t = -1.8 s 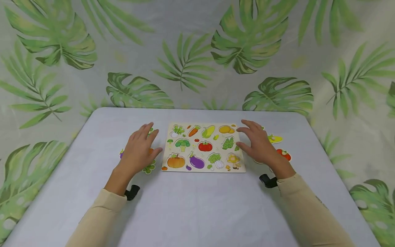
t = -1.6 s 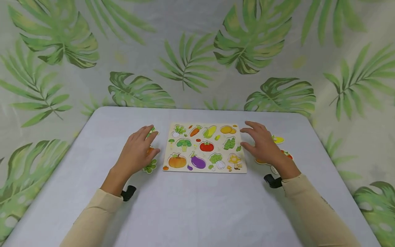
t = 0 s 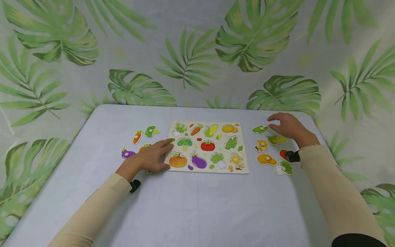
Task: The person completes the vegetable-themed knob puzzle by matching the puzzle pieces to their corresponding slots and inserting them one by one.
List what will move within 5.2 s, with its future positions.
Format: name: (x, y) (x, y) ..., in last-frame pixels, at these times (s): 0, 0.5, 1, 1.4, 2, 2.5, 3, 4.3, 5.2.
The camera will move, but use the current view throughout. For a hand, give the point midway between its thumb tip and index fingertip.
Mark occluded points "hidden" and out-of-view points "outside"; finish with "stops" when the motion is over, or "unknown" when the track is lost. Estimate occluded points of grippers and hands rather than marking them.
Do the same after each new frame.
green pea pod puzzle piece: (260, 129) (260, 129) (260, 129) (259, 130) (259, 130) (255, 127) (247, 129) (232, 142) (231, 144)
right hand: (270, 124) (267, 125) (263, 128) (263, 129) (263, 129) (259, 126) (249, 127) (234, 141) (233, 142)

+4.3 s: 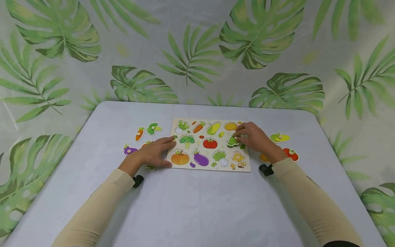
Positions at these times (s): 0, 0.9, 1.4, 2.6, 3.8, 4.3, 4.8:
right hand: (237, 138) (235, 140) (235, 140) (236, 140) (273, 129) (282, 137) (281, 137)

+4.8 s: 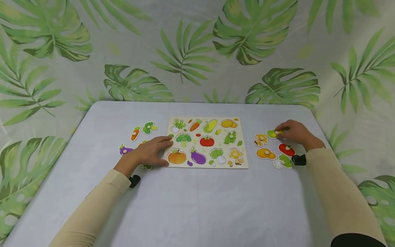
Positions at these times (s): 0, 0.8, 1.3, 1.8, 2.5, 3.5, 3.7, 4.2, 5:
yellow corn puzzle piece: (275, 134) (275, 132) (267, 127) (259, 126) (234, 121) (211, 127) stops
right hand: (277, 133) (277, 131) (268, 126) (261, 124) (236, 120) (213, 125) stops

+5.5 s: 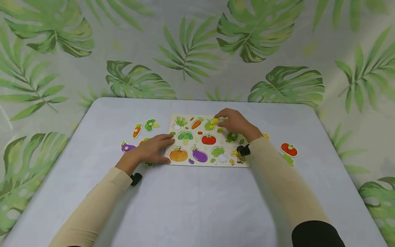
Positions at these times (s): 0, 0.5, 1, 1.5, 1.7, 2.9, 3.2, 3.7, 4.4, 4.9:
orange mushroom puzzle piece: (265, 137) (265, 137) (265, 137) (265, 137) (263, 138) (263, 137) (262, 134) (257, 135) (243, 149) (238, 154)
right hand: (220, 122) (243, 131) (263, 132) (264, 139) (265, 139) (264, 137) (263, 133) (258, 134) (244, 149) (239, 155)

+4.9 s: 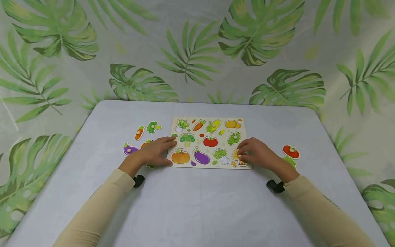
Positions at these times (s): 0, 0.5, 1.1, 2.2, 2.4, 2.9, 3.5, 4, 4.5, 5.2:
red tomato puzzle piece: (291, 152) (291, 152) (291, 152) (291, 152) (291, 152) (291, 152) (291, 151) (291, 151) (291, 151) (283, 143)
right hand: (241, 157) (241, 158) (241, 157) (268, 145) (274, 144) (290, 148) (292, 151) (292, 151) (292, 150) (284, 141)

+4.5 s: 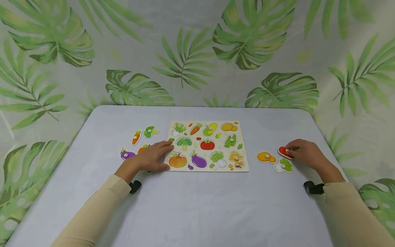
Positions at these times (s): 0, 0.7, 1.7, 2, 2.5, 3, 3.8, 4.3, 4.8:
red tomato puzzle piece: (286, 152) (278, 144) (256, 139) (243, 138) (226, 136) (214, 139) (207, 144) stops
right hand: (288, 151) (280, 143) (258, 139) (244, 138) (227, 135) (215, 138) (207, 142) stops

